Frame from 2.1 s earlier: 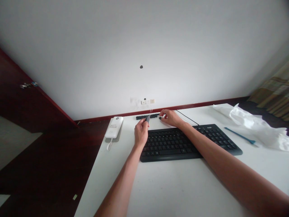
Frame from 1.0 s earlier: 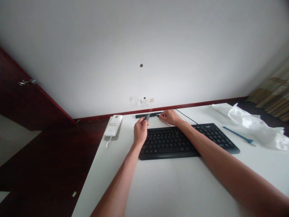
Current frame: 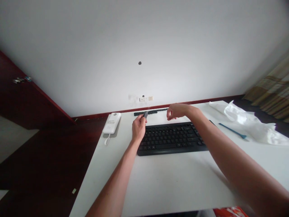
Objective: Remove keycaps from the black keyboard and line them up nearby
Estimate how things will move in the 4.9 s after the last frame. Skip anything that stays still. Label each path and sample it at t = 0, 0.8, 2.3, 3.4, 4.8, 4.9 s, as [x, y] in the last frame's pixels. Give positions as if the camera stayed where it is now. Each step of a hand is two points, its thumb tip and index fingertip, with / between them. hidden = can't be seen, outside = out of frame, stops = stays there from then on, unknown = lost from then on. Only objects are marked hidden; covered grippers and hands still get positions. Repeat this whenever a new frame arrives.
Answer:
black keycap: hidden [169, 117] [160, 115] [159, 112] stops
right hand: [168, 120]/[168, 119] [171, 117]/[169, 117] [166, 116]/[163, 119] [164, 114]/[159, 115] [176, 129]/[177, 125] [177, 131]/[180, 127]

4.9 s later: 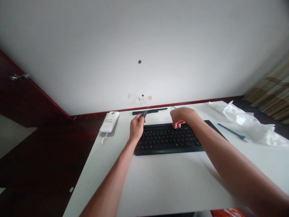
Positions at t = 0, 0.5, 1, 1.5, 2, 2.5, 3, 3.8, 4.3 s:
right hand: [176, 131]/[179, 127] [178, 130]/[180, 127] [165, 112]/[165, 112] [160, 115]/[161, 114] [163, 111]/[163, 111] [162, 112]/[162, 113] [164, 111]/[166, 114] [164, 115]/[161, 114] [165, 115]/[162, 114]

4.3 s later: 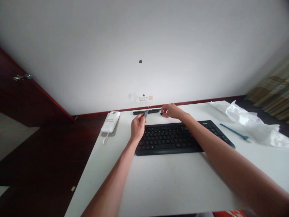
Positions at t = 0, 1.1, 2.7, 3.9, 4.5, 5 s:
black keycap: hidden hidden [181, 125] [164, 113] [164, 114] [163, 111]
right hand: [166, 115]/[163, 114] [166, 114]/[169, 117] [181, 123]/[181, 123] [164, 115]/[163, 113] [169, 115]/[165, 117] [169, 115]/[164, 114]

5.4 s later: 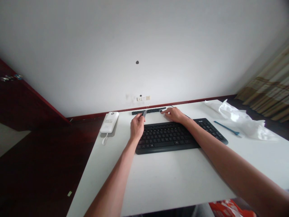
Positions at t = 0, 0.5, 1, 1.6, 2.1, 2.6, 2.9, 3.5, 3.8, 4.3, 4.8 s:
dark keycap puller with wire loop: [144, 113] [145, 113] [144, 114] [149, 116] [165, 128] [184, 112] [192, 105] [192, 105] [199, 103] [205, 113] [203, 115]
left hand: [143, 117]/[146, 119] [143, 117]/[146, 120] [143, 117]/[146, 119] [149, 119]/[147, 110] [161, 127]/[158, 111] [171, 133]/[173, 122] [181, 134]/[181, 125] [200, 135]/[189, 127] [190, 129]/[187, 125] [187, 128]/[187, 125] [184, 128]/[186, 124]
right hand: [166, 114]/[161, 113] [167, 113]/[162, 112] [171, 108]/[166, 107] [165, 130]/[156, 120] [170, 122]/[163, 118] unknown

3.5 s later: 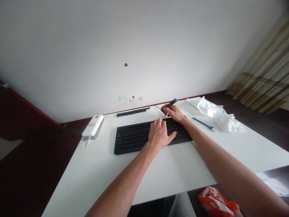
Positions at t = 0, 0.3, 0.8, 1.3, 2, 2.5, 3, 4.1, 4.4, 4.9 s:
dark keycap puller with wire loop: [170, 104] [175, 102] [180, 111] [176, 113] [165, 110] [171, 116] [169, 115] [166, 114] [168, 118] [168, 122]
left hand: [175, 132]/[167, 125] [167, 127]/[166, 124] [164, 127]/[165, 123] [162, 126]/[165, 123] stops
right hand: [164, 109]/[161, 110] [167, 104]/[165, 106] [173, 113]/[171, 116] [169, 116]/[169, 120] [161, 114]/[165, 119] [165, 120]/[167, 122] [164, 119]/[167, 123] [162, 119]/[167, 124] [163, 121]/[165, 125] [163, 124]/[163, 124]

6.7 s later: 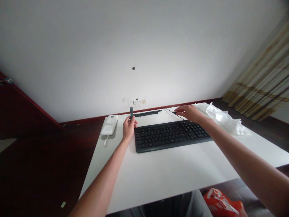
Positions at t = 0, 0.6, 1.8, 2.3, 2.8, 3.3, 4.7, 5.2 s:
black keycap: [174, 112] [161, 113] [161, 111] [160, 112] [160, 112] hidden [160, 111] [160, 111]
right hand: [176, 114]/[174, 113] [163, 113]/[162, 112] [161, 112]/[163, 113] [161, 113]/[163, 113] [158, 113]/[161, 114] [158, 113]/[161, 114] [150, 117]/[147, 116] [154, 114]/[150, 115]

